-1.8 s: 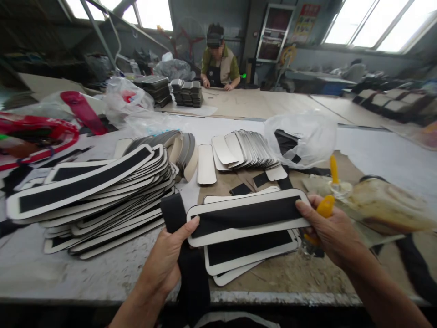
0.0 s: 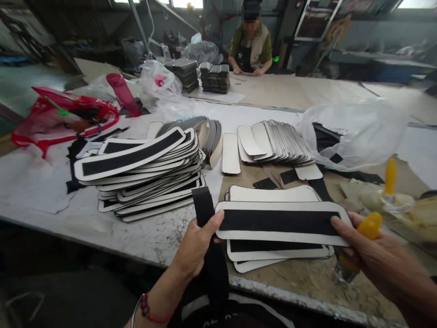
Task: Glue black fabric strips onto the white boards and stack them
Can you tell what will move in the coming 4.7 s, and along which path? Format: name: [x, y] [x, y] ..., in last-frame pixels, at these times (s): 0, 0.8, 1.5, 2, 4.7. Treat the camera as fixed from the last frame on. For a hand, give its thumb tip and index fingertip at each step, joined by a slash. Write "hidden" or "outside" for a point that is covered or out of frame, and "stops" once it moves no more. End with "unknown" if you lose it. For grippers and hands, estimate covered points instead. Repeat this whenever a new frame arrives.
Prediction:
yellow-handled glue brush: [356, 248] [364, 255] [374, 270] [369, 286] hidden
bundle of black fabric strips: [212, 241] [209, 233] [215, 249] [218, 250] [219, 216]
white board with black strip: [283, 223] [271, 228] [286, 240] [291, 248] [270, 230]
left hand: [225, 210]/[224, 220] [225, 219]/[222, 212] [236, 229]/[228, 214] [239, 237]/[235, 231] [235, 198]/[230, 205]
right hand: [333, 222]/[336, 230] [336, 225]/[343, 242] [346, 237]/[352, 255] [352, 242]/[359, 260] unknown

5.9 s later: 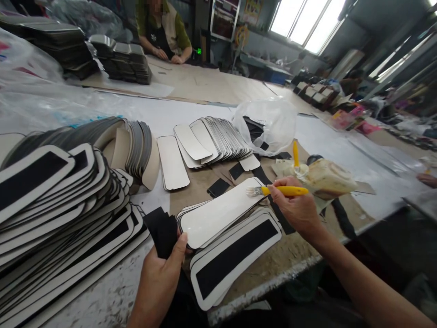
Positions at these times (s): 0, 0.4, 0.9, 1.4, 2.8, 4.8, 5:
yellow-handled glue brush: [277, 191] [282, 193] [260, 245] [243, 287] [215, 208] [268, 188] [272, 187]
bundle of black fabric strips: [167, 251] [166, 248] [134, 265] [189, 313] [165, 269] [167, 238] [167, 237]
black fabric strip: hidden hidden hidden hidden [209, 224] [221, 214] [221, 213]
left hand: [188, 236]/[184, 235] [188, 233]/[184, 235] [169, 243]/[170, 250] [222, 294]/outside [191, 235]/[183, 241] [193, 229]/[180, 234] [193, 229]/[180, 235]
right hand: [271, 186]/[274, 191] [275, 192]/[274, 194] [257, 237]/[255, 249] [203, 290]/[213, 281] [204, 219]/[210, 221] [247, 190]/[251, 189] [250, 188]/[256, 187]

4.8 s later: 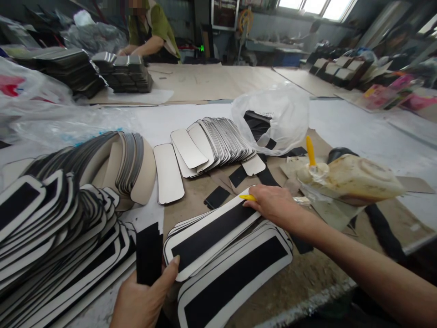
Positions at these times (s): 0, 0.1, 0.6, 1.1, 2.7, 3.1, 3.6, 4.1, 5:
yellow-handled glue brush: [273, 199] [277, 198] [273, 201] [294, 223] [302, 243] [304, 239] [305, 245] [305, 252] [310, 247]
bundle of black fabric strips: [150, 266] [150, 265] [148, 274] [146, 305] outside outside outside outside outside
long white board: [214, 233] [214, 233] [214, 233] [223, 238] [207, 270] [208, 267] [223, 267] [226, 273] [224, 279]
black fabric strip: [214, 233] [215, 233] [215, 234] [221, 242] [205, 276] [207, 271] [221, 271] [223, 276] [224, 280]
left hand: [180, 255]/[169, 258] [179, 255]/[169, 259] [177, 258]/[167, 271] [170, 266]/[169, 265] [143, 301]/[150, 283] [153, 295]/[150, 281] [148, 301]/[159, 265] [145, 307]/[156, 265] [165, 304]/[166, 270]
right hand: [247, 202]/[253, 200] [249, 200]/[259, 198] [264, 198]/[262, 199] [263, 204]/[274, 208] [276, 218]/[285, 225] [271, 219]/[287, 228] unknown

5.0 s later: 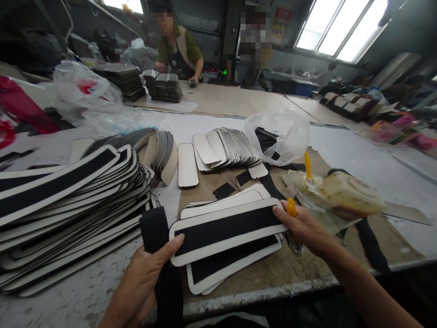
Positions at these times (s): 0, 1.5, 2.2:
yellow-handled glue brush: [293, 221] [290, 228] [254, 201]
bundle of black fabric strips: [161, 253] [172, 270] [170, 235]
long white board: [228, 230] [237, 253] [231, 242]
black fabric strip: [228, 229] [237, 252] [231, 242]
left hand: [188, 235]/[185, 224] [198, 264]/[189, 285] [190, 223]/[186, 240]
right hand: [274, 209]/[277, 219] [271, 228]/[283, 237] [261, 186]/[247, 197]

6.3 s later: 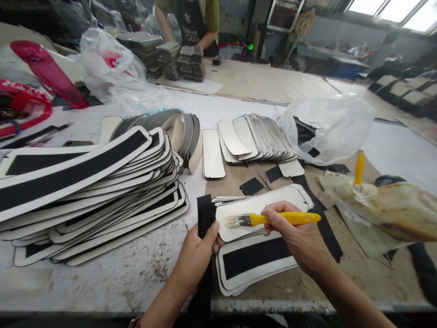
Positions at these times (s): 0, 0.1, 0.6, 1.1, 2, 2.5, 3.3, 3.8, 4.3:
yellow-handled glue brush: [273, 219] [283, 218] [330, 213] [363, 217] [286, 238] [338, 228] [299, 287] [323, 314] [358, 245]
bundle of black fabric strips: [206, 235] [206, 233] [205, 226] [205, 224] [208, 230] [206, 232] [244, 280] [257, 291] [201, 271]
black fabric strip: hidden hidden hidden hidden hidden hidden hidden [284, 264] [348, 271]
left hand: [221, 221]/[220, 237] [220, 221]/[219, 237] [224, 222]/[218, 239] [224, 222]/[219, 240] [224, 222]/[222, 238] [224, 220]/[222, 234] [277, 274]/[281, 307] [289, 291]/[288, 317] [226, 261]/[228, 275]
right hand: [267, 212]/[267, 219] [274, 211]/[276, 220] [321, 208]/[319, 213] [345, 210]/[342, 211] [275, 234]/[276, 242] [321, 217]/[318, 222] [259, 267]/[264, 272] [288, 277]/[295, 291] [318, 220]/[319, 230]

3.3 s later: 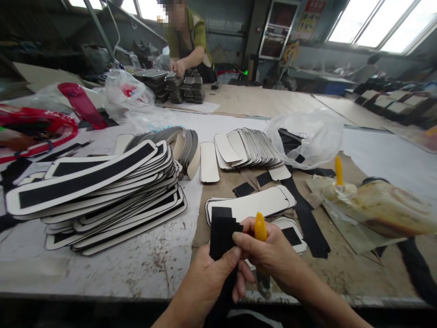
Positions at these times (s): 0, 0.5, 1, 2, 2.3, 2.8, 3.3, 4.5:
yellow-handled glue brush: [262, 250] [279, 268] [305, 217] [233, 202] [232, 203] [292, 203] [293, 202] [311, 203]
bundle of black fabric strips: [223, 248] [234, 260] [192, 250] [198, 219] [201, 219] [196, 219] [196, 216] [193, 219]
black fabric strip: hidden [254, 236] [299, 237] [236, 214] [239, 215] [245, 212] [241, 211] [246, 211]
left hand: [245, 240]/[251, 270] [256, 255]/[259, 281] [212, 240]/[215, 256] [212, 213]/[209, 220] [216, 210]/[210, 220] [212, 214]/[204, 227] [214, 212]/[207, 223] [212, 217]/[201, 229]
right hand: [232, 235]/[239, 244] [254, 242]/[263, 258] [277, 201]/[284, 212] [223, 207]/[230, 212] [223, 209]/[229, 213] [276, 204]/[285, 212] [267, 199]/[276, 200] [286, 195]/[301, 205]

